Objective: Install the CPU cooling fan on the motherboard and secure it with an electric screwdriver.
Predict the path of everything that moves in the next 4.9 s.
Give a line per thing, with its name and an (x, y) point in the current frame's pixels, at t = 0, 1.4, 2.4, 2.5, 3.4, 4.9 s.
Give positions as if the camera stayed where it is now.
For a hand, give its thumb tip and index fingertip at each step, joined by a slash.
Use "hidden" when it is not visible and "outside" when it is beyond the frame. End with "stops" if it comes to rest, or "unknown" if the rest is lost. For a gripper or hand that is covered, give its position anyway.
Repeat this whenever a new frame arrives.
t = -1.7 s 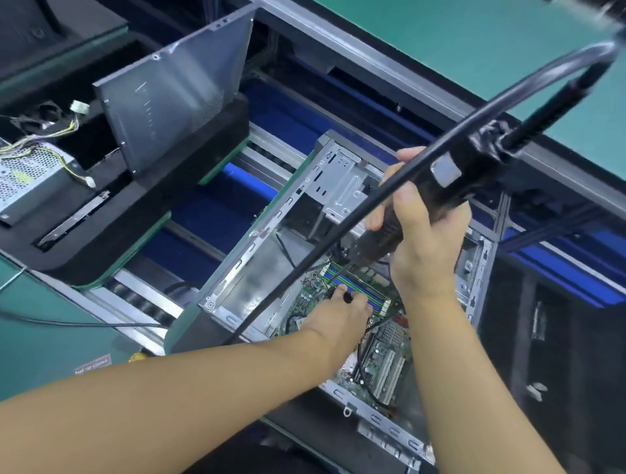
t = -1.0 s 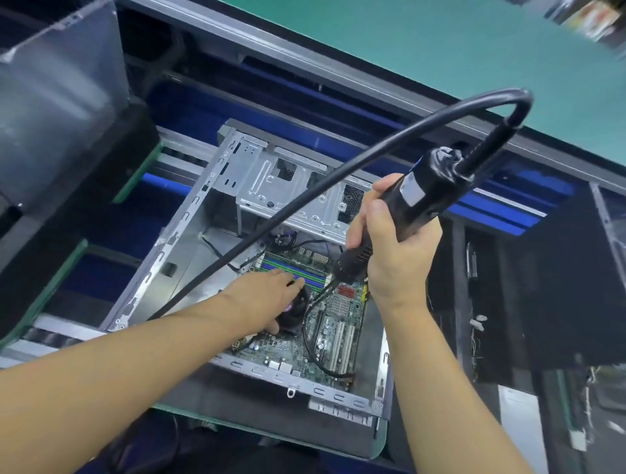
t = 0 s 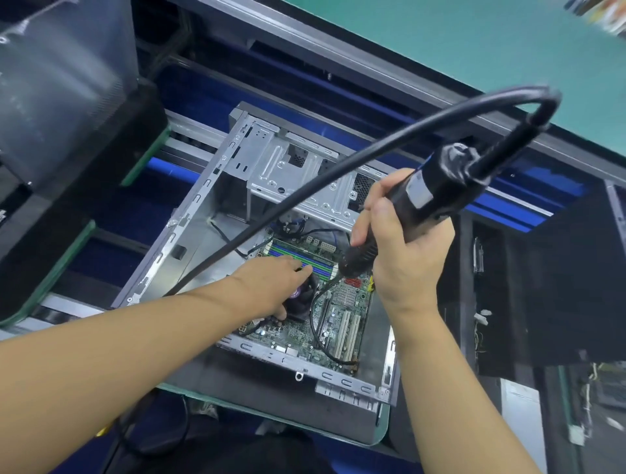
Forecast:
black electric screwdriver: (416, 206) (423, 232) (418, 230) (393, 232) (421, 245) (405, 242)
left hand: (283, 310)/(312, 258) (283, 312)/(311, 258) (289, 310)/(311, 258) (296, 314)/(310, 259) (318, 324)/(322, 291) (294, 317)/(305, 268)
right hand: (378, 193)/(385, 181) (378, 220)/(385, 205) (373, 200)/(405, 208) (351, 209)/(377, 218) (383, 224)/(400, 220) (357, 230)/(363, 228)

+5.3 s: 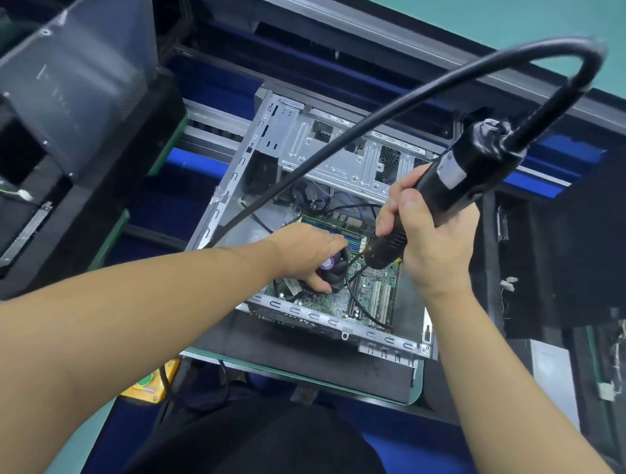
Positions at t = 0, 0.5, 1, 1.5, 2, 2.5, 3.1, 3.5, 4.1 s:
black electric screwdriver: (448, 186) (521, 170) (538, 167) (503, 180) (500, 185) (491, 192) (492, 189) (493, 195) (483, 209)
left hand: (329, 288)/(332, 244) (328, 286)/(334, 241) (322, 287)/(339, 240) stops
right hand: (396, 189)/(398, 187) (459, 160)/(463, 148) (496, 147)/(500, 146) (469, 165)/(466, 162) (454, 176)/(454, 173) (447, 180)/(448, 179) (448, 175)/(452, 172) (448, 181)/(450, 180) (441, 192)/(446, 191)

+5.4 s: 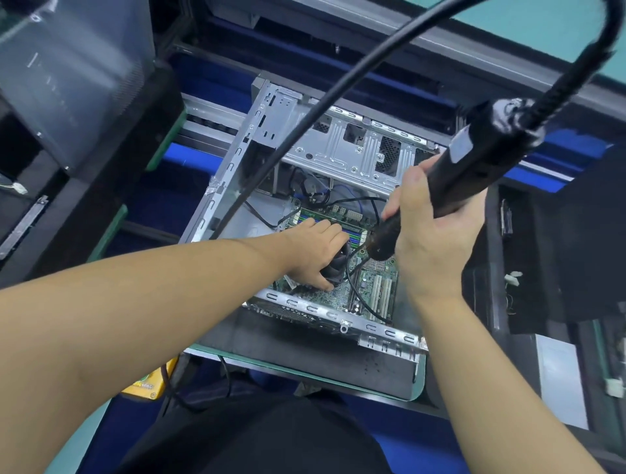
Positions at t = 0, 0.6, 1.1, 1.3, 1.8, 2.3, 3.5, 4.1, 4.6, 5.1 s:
black electric screwdriver: (455, 173) (439, 177) (510, 144) (499, 147) (514, 129) (482, 137) (467, 130) (456, 138) (477, 132) (567, 138)
right hand: (409, 163)/(423, 170) (397, 166)/(405, 160) (450, 134)/(465, 118) (459, 133)/(471, 125) (466, 119)/(477, 111) (442, 127)/(450, 121) (427, 119)/(443, 120) (418, 131)/(420, 141) (442, 116)/(448, 122) (533, 116)/(528, 127)

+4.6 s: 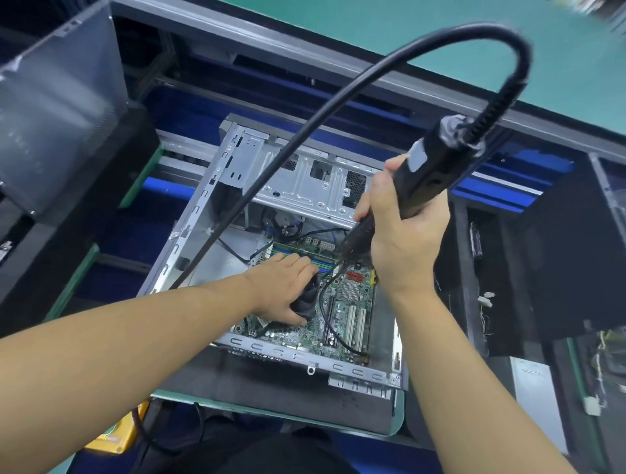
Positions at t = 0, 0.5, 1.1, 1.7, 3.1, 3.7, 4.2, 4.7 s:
black electric screwdriver: (415, 183) (494, 187) (486, 184) (492, 202) (472, 196) (457, 202) (461, 200) (438, 200)
left hand: (309, 320)/(315, 264) (301, 325)/(311, 273) (303, 323)/(314, 273) (322, 297)/(320, 274) (329, 266)/(311, 282) (324, 276)/(313, 269) (305, 320)/(320, 263) (310, 318)/(323, 259)
right hand: (381, 169)/(390, 172) (461, 169)/(461, 176) (455, 169)/(447, 179) (465, 191)/(458, 200) (437, 187)/(433, 197) (423, 188)/(423, 198) (426, 186)/(430, 189) (403, 185)/(409, 190)

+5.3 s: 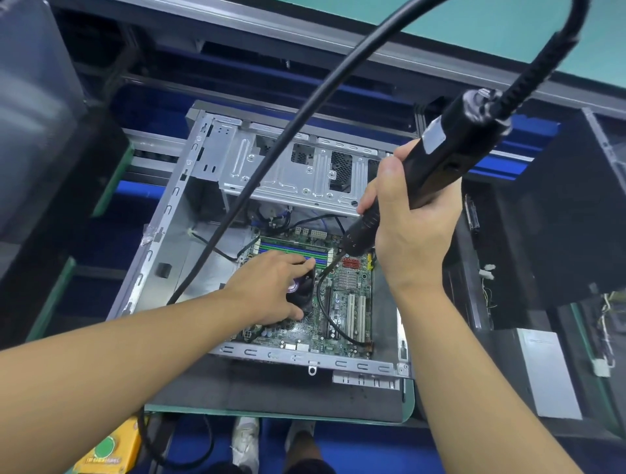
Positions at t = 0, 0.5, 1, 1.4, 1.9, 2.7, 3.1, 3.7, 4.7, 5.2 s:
black electric screwdriver: (430, 163) (385, 156) (381, 157) (379, 156) (386, 148) (395, 148) (393, 147) (432, 121) (419, 157) (416, 168)
right hand: (387, 154)/(397, 162) (338, 153)/(354, 159) (335, 164)/(348, 170) (333, 162)/(343, 152) (337, 160)/(349, 163) (357, 150)/(358, 138) (356, 146)/(357, 138) (392, 129)/(410, 122) (385, 155)/(394, 157) (376, 162)/(389, 154)

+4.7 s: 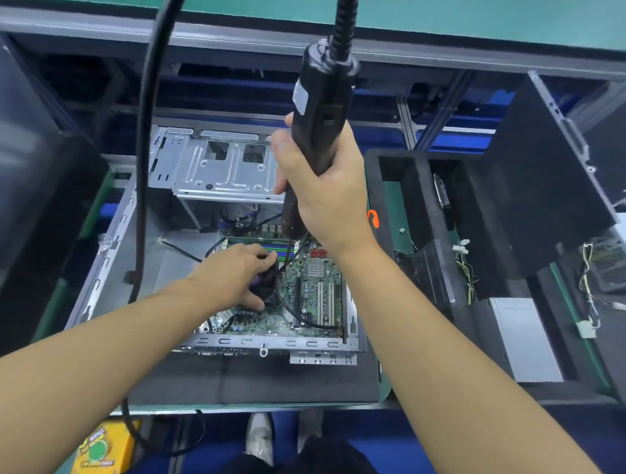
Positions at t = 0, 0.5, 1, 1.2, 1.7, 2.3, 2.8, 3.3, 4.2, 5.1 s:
black electric screwdriver: (315, 135) (310, 145) (313, 115) (323, 90) (308, 130) (269, 135) (278, 128) (287, 135) (269, 133) (285, 137)
left hand: (267, 305)/(278, 247) (263, 304)/(276, 246) (265, 303)/(277, 245) (265, 302)/(276, 246) (265, 302)/(275, 249) (265, 303)/(276, 248) (266, 304)/(274, 255) (266, 301)/(273, 255) (286, 303)/(276, 251) (286, 301)/(276, 248)
right hand: (281, 138)/(293, 139) (273, 145)/(283, 136) (274, 118)/(287, 119) (273, 97)/(288, 97) (270, 130)/(284, 131) (229, 144)/(239, 130) (240, 150)/(252, 152) (244, 153)/(256, 154) (236, 157)/(236, 137) (244, 155)/(249, 137)

